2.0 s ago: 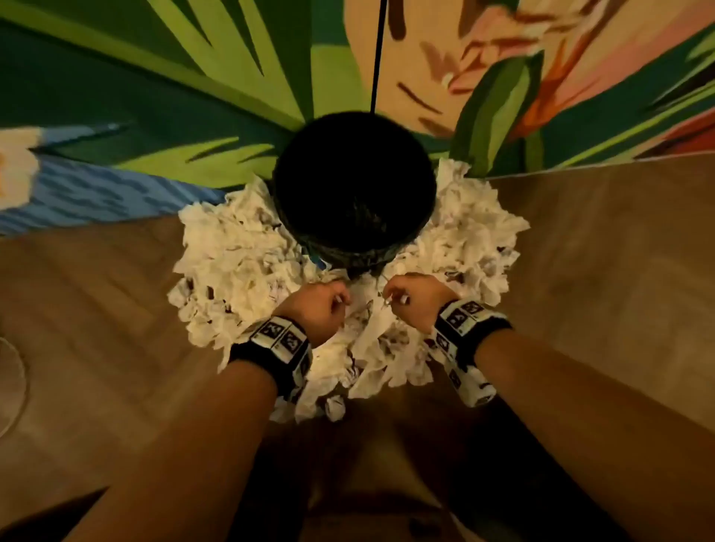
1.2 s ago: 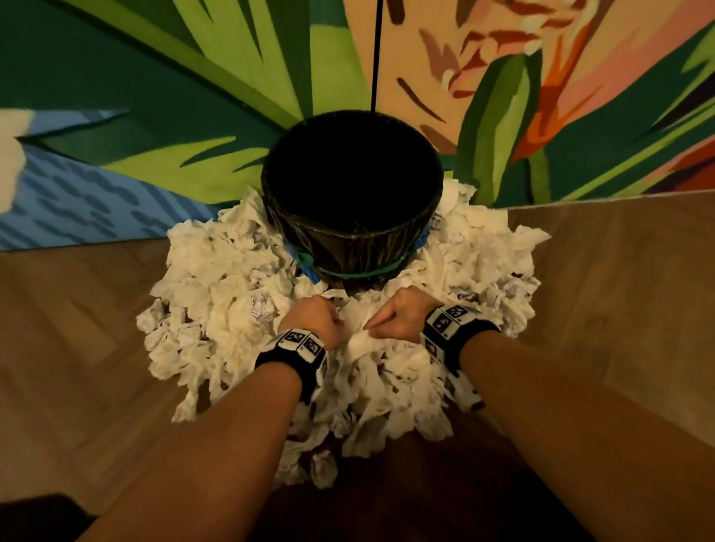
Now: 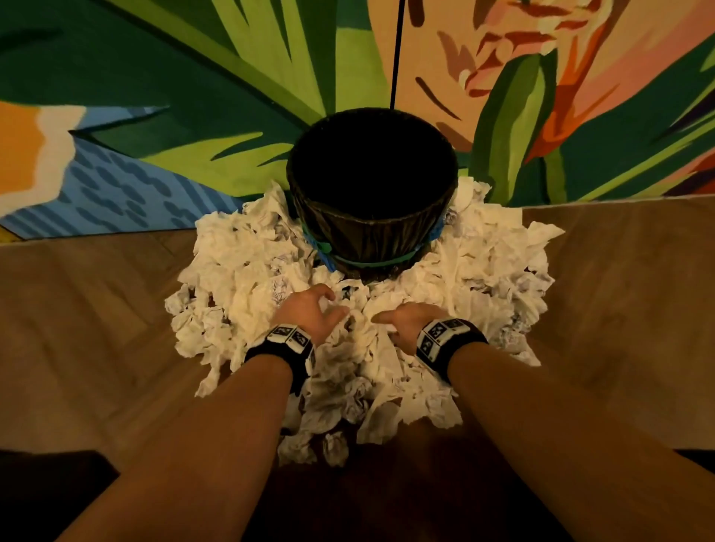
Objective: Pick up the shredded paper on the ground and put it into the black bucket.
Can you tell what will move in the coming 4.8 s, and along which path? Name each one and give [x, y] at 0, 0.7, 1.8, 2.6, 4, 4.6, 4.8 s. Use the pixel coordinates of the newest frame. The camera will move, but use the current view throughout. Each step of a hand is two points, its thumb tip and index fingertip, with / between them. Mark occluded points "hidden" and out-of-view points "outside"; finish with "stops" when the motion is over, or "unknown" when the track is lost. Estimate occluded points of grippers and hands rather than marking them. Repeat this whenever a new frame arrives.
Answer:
small wad of white shredded paper: [327, 304] [338, 289] [353, 155] hidden hidden hidden hidden
handful of white shredded paper: [385, 327] [427, 285] [403, 167] hidden hidden hidden hidden
crumpled ball of printed paper: hidden hidden hidden hidden hidden [356, 411] [356, 388]
left hand: [347, 305]/[332, 299] [323, 283]/[321, 285] [357, 159]/[362, 146] [388, 324]/[378, 338] [356, 328]/[354, 332] [372, 382]/[344, 400] [373, 406]/[348, 401]
right hand: [391, 330]/[370, 315] [416, 289]/[420, 292] [416, 167]/[400, 157] [420, 344]/[406, 344] [438, 323]/[429, 341] [385, 363]/[406, 383] [391, 391]/[409, 398]

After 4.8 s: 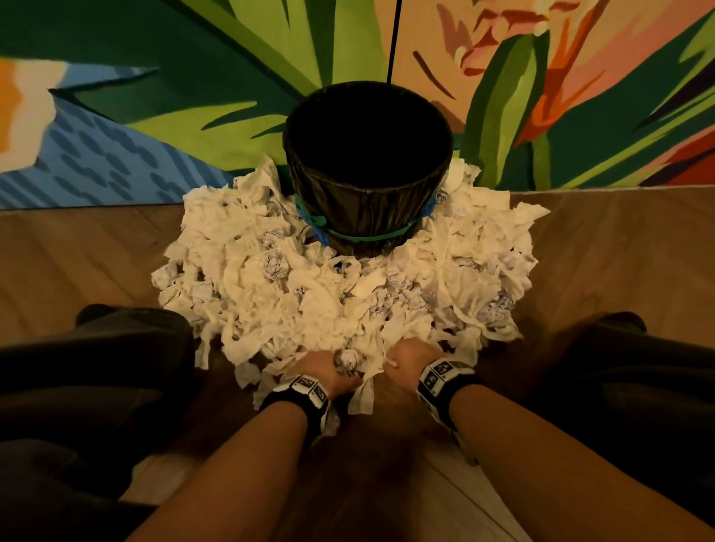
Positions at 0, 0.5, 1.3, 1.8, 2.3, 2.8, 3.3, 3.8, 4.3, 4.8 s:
crumpled ball of printed paper: [347, 360] [342, 370] [352, 91] hidden hidden hidden hidden hidden hidden hidden
handful of white shredded paper: [391, 363] [371, 393] [428, 107] [381, 146] hidden hidden hidden hidden hidden hidden
small wad of white shredded paper: hidden hidden hidden hidden hidden [367, 365] [371, 368] [375, 368] [363, 376] [366, 299]
handful of white shredded paper: hidden hidden hidden hidden hidden [406, 367] [421, 379] [418, 376] [413, 367] [437, 280]
left hand: [364, 377]/[339, 374] [354, 375]/[346, 370] [379, 61]/[374, 100] [360, 134]/[359, 115] [376, 250]/[382, 260] [345, 406]/[348, 385] [365, 393]/[367, 363] [369, 388]/[371, 357] [366, 391]/[368, 375] [387, 302]/[378, 303]
right hand: [382, 363]/[399, 370] [381, 378]/[395, 387] [419, 73]/[452, 103] [390, 117]/[385, 134] [417, 206]/[435, 230] [396, 385]/[401, 339] [420, 340]/[420, 349] [421, 352]/[409, 340] [409, 363]/[409, 348] [410, 279]/[418, 276]

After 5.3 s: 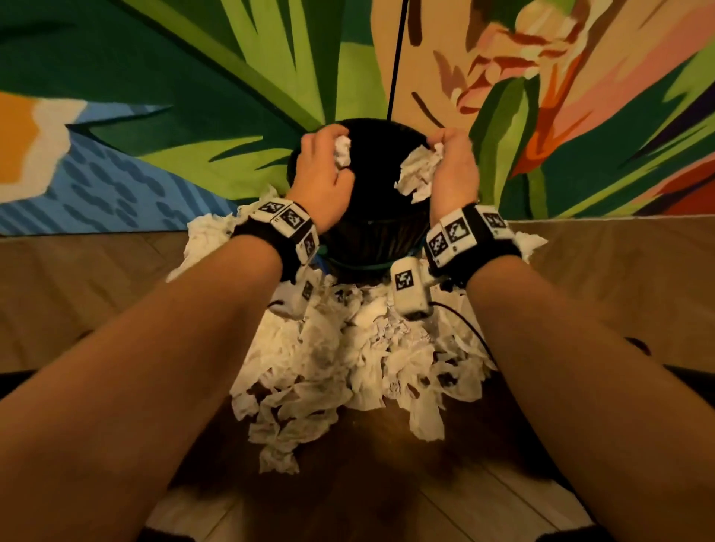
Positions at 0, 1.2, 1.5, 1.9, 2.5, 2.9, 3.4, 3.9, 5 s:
small wad of white shredded paper: hidden hidden [322, 413] [336, 414] [324, 408] [316, 404] [322, 398] [334, 346] [370, 182]
handful of white shredded paper: hidden [426, 417] [420, 417] [387, 405] [420, 354] [408, 403] [400, 397] [425, 350] [389, 187]
left hand: [343, 172]/[343, 138] [352, 319]/[352, 317] [333, 420]/[320, 415] [335, 413]/[330, 408] [328, 330]/[318, 358] [328, 406]/[322, 398] [329, 403]/[327, 402] [338, 347]/[350, 347] [378, 171]/[369, 141]
right hand: [447, 143]/[426, 145] [402, 345]/[405, 351] [426, 417]/[417, 376] [405, 390]/[407, 384] [412, 350]/[419, 341] [410, 403]/[397, 403] [406, 406]/[395, 393] [411, 349]/[416, 353] [408, 178]/[405, 149]

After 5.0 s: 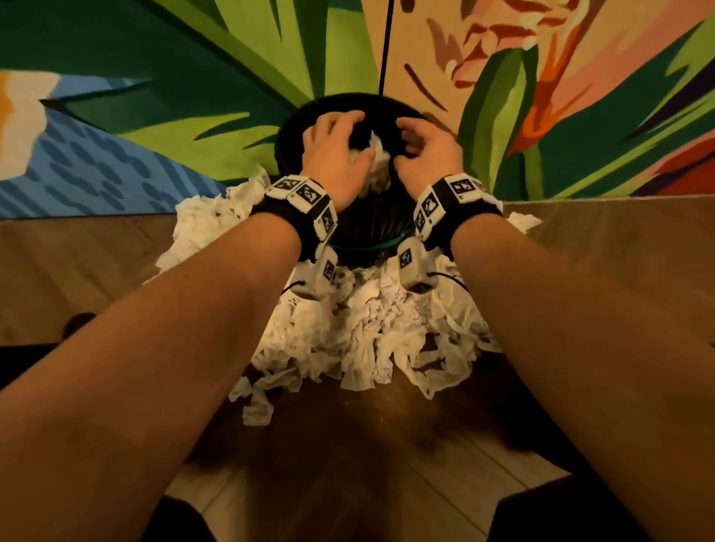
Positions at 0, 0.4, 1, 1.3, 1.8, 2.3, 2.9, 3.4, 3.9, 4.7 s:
small wad of white shredded paper: hidden hidden hidden hidden [318, 331] [349, 342] [332, 337] [335, 352] [345, 321] [352, 120]
handful of white shredded paper: hidden hidden hidden [397, 337] [392, 342] [386, 344] [410, 313] [379, 370] [392, 325] [421, 138]
left hand: [367, 147]/[358, 116] [375, 227]/[384, 235] [348, 367]/[334, 356] [343, 356]/[349, 344] [310, 323]/[319, 324] [358, 349]/[347, 354] [324, 349]/[338, 346] [333, 354]/[342, 350] [358, 324]/[360, 327] [352, 163]/[337, 87]
right hand: [399, 155]/[396, 125] [454, 220]/[464, 207] [391, 348]/[384, 326] [388, 335]/[390, 338] [402, 336]/[394, 329] [384, 340]/[384, 339] [395, 312]/[412, 300] [379, 385]/[372, 365] [371, 332]/[377, 326] [440, 138]/[431, 111]

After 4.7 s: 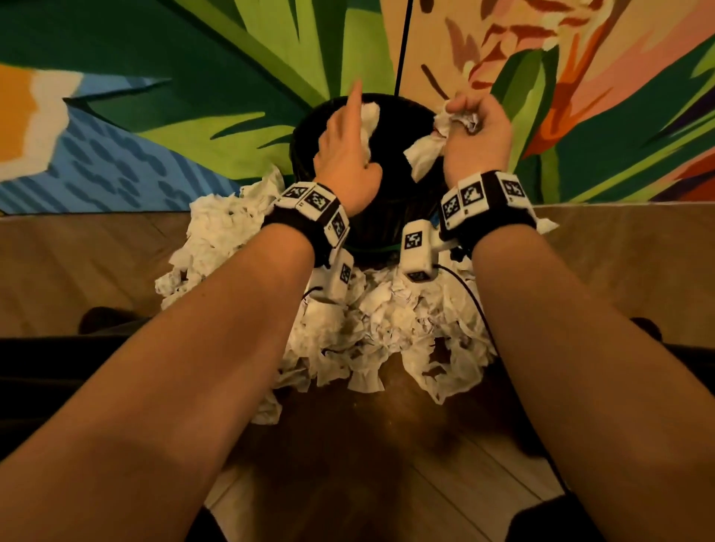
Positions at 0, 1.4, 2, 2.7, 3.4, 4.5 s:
small wad of white shredded paper: hidden [361, 319] [322, 298] [304, 293] [319, 307] [299, 292]
handful of white shredded paper: hidden [373, 311] [406, 298] [389, 301] [388, 321] [375, 310]
left hand: [368, 164]/[354, 87] [359, 321]/[359, 318] [328, 300]/[329, 294] [323, 302]/[321, 290] [312, 318]/[327, 293] [306, 286]/[306, 289]
right hand: [457, 140]/[450, 112] [370, 315]/[366, 313] [410, 290]/[405, 292] [398, 295]/[390, 296] [392, 332]/[385, 321] [377, 311]/[376, 295]

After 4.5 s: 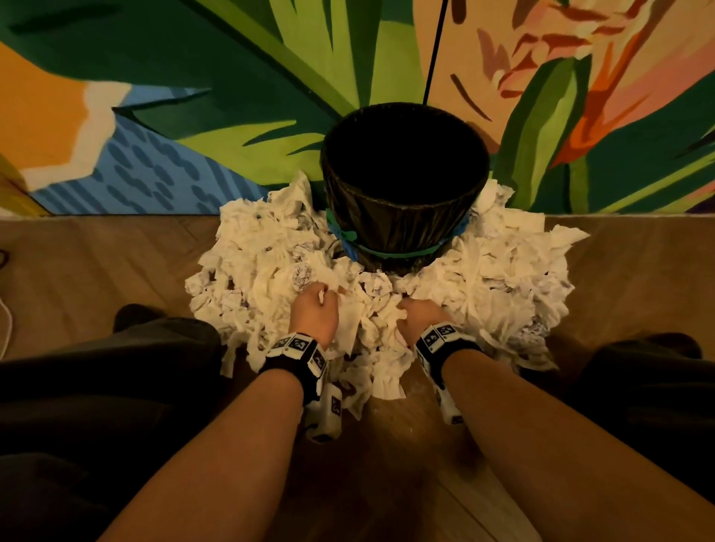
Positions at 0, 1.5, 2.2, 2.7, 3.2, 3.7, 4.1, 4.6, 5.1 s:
small wad of white shredded paper: hidden hidden hidden [350, 306] [337, 295] [324, 301] [371, 324] [365, 315] [356, 223]
handful of white shredded paper: hidden hidden hidden [366, 319] [438, 295] [411, 326] [430, 323] [451, 275] [515, 187]
left hand: [331, 289]/[331, 292] [372, 139]/[377, 108] [363, 325]/[352, 310] [348, 312]/[342, 313] [315, 297]/[325, 284] [332, 287]/[331, 303] [376, 331]/[368, 314] [367, 318]/[358, 309] [374, 206]/[370, 234]
right hand: [399, 317]/[398, 301] [508, 154]/[529, 129] [407, 330]/[405, 327] [369, 325]/[369, 319] [432, 301]/[432, 289] [413, 353]/[412, 324] [420, 330]/[434, 316] [453, 273]/[439, 279] [505, 194]/[525, 172]

